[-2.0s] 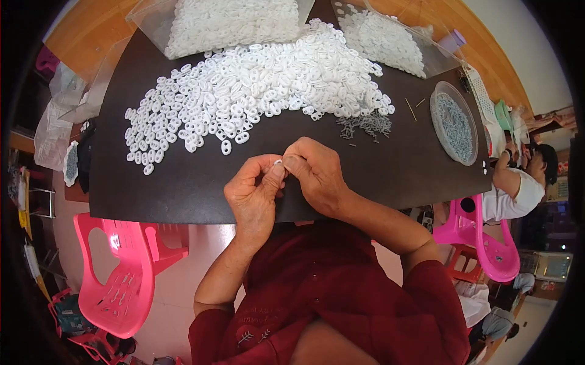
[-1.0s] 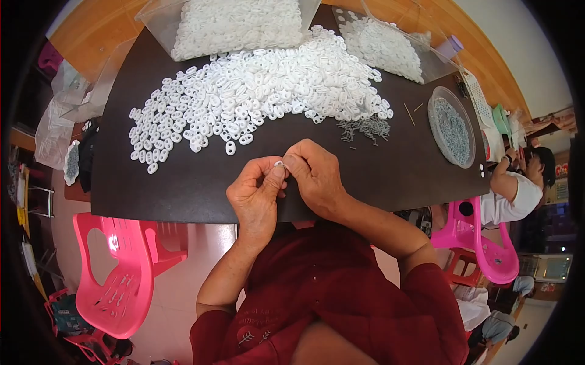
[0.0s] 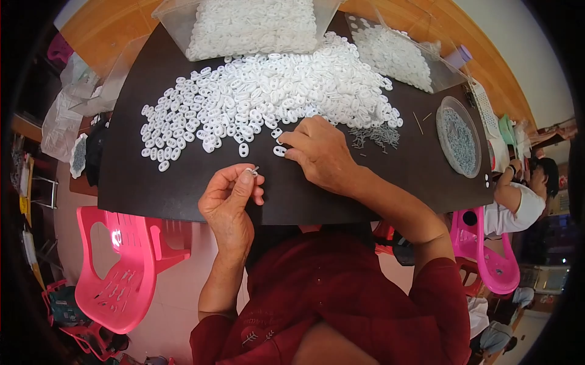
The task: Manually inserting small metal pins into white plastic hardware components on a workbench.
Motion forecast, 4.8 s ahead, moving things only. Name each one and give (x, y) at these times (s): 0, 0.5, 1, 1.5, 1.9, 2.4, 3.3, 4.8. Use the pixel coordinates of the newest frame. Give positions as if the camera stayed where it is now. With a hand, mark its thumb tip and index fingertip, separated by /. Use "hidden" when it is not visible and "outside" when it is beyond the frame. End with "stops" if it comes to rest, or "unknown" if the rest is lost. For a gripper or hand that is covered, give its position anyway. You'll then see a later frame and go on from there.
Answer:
white oval plastic piece: (251, 171) (261, 169) (275, 164) (289, 157) (288, 159) (294, 165) (298, 169) (293, 170)
white two-hole oval plastic piece: (281, 151) (295, 155) (310, 159) (306, 155) (304, 164) (308, 150) (302, 154) (293, 162)
small gray metal pin: (257, 168) (267, 166) (279, 162) (293, 153) (292, 156) (300, 163) (302, 168) hidden
left hand: (246, 170)/(249, 167) (257, 168)/(260, 164) (270, 164)/(274, 161) (284, 154)/(290, 154) (281, 157)/(287, 156) (291, 164)/(291, 158) (296, 168)/(288, 151) (289, 169)/(288, 152)
right hand: (289, 153)/(286, 143) (298, 160)/(289, 156) (310, 155)/(314, 150) (312, 152)/(310, 150) (313, 161)/(307, 154) (318, 147)/(313, 146) (310, 153)/(309, 152) (299, 175)/(297, 153)

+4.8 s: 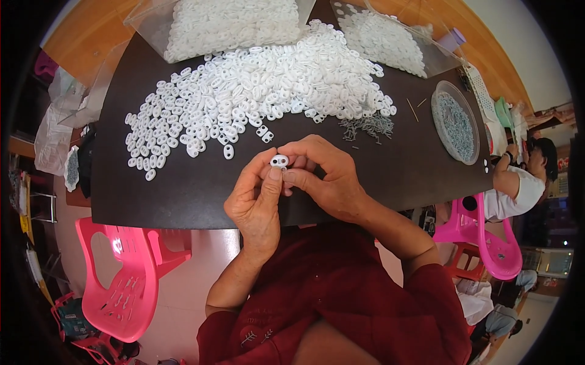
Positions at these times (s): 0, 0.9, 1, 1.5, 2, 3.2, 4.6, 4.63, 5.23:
white oval plastic piece: (280, 169) (279, 171) (280, 171) (282, 172) (283, 172) (281, 175) (275, 182) stops
white two-hole oval plastic piece: (280, 161) (279, 163) (278, 162) (282, 163) (282, 163) (280, 167) (274, 176) stops
left hand: (276, 168)/(274, 151) (274, 170)/(269, 150) (272, 170)/(269, 150) (274, 169)/(273, 153) (271, 168)/(271, 151) (272, 171)/(271, 153) (262, 178)/(269, 164) (262, 178)/(269, 164) (257, 181)/(266, 163)
right hand: (287, 174)/(283, 151) (291, 162)/(285, 155) (288, 168)/(284, 156) (288, 175)/(291, 160) (284, 176)/(286, 155) (283, 181)/(284, 155) (275, 187)/(279, 166) stops

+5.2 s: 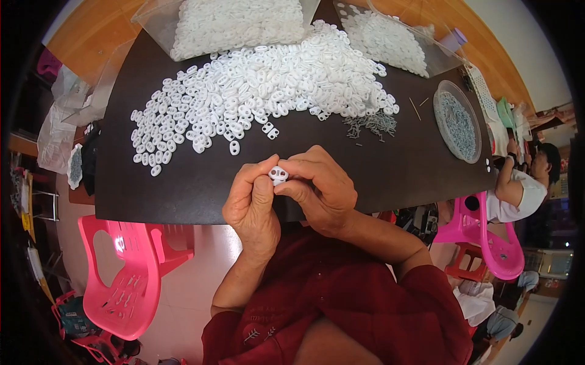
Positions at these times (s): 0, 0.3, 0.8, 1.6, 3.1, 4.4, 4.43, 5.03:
white oval plastic piece: (273, 134) (273, 134) (273, 134) (273, 134) (273, 134) (270, 143) (270, 145) (287, 152)
left hand: (263, 177)/(271, 159) (263, 181)/(269, 165) (262, 182)/(269, 169) (263, 175)/(267, 166) (275, 190)/(278, 186) (267, 148)/(266, 146) (266, 149)/(265, 146) (279, 156)/(282, 156)
right hand: (281, 183)/(285, 163) (277, 188)/(282, 166) (275, 189)/(280, 168) (276, 181)/(281, 167) (286, 140)/(289, 131) (288, 151)/(284, 146) (289, 155)/(286, 149) (367, 150)/(369, 144)

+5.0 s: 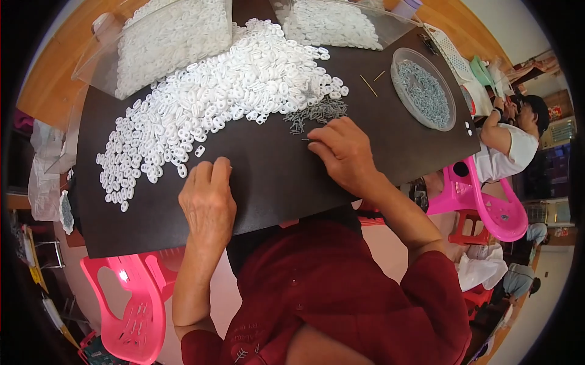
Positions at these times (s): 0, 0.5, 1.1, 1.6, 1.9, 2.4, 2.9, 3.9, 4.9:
white oval plastic piece: (227, 165) (241, 171) (234, 168) (227, 169) (228, 172) (227, 174) (227, 175) stops
small gray metal pin: (305, 140) hidden hidden (241, 168) (239, 172) (238, 174) stops
left hand: (223, 170)/(224, 170) (236, 165)/(235, 160) (234, 168)/(237, 162) (225, 169)/(227, 161) (227, 171)/(229, 167) (225, 173)/(229, 170) (225, 174)/(229, 171) stops
right hand: (317, 142)/(317, 135) (293, 150)/(294, 148) (248, 164)/(245, 164) (248, 169)/(244, 158) (247, 174)/(242, 162) (244, 176)/(240, 166) (243, 177)/(239, 165) (235, 177)/(232, 163) (240, 173)/(238, 169)

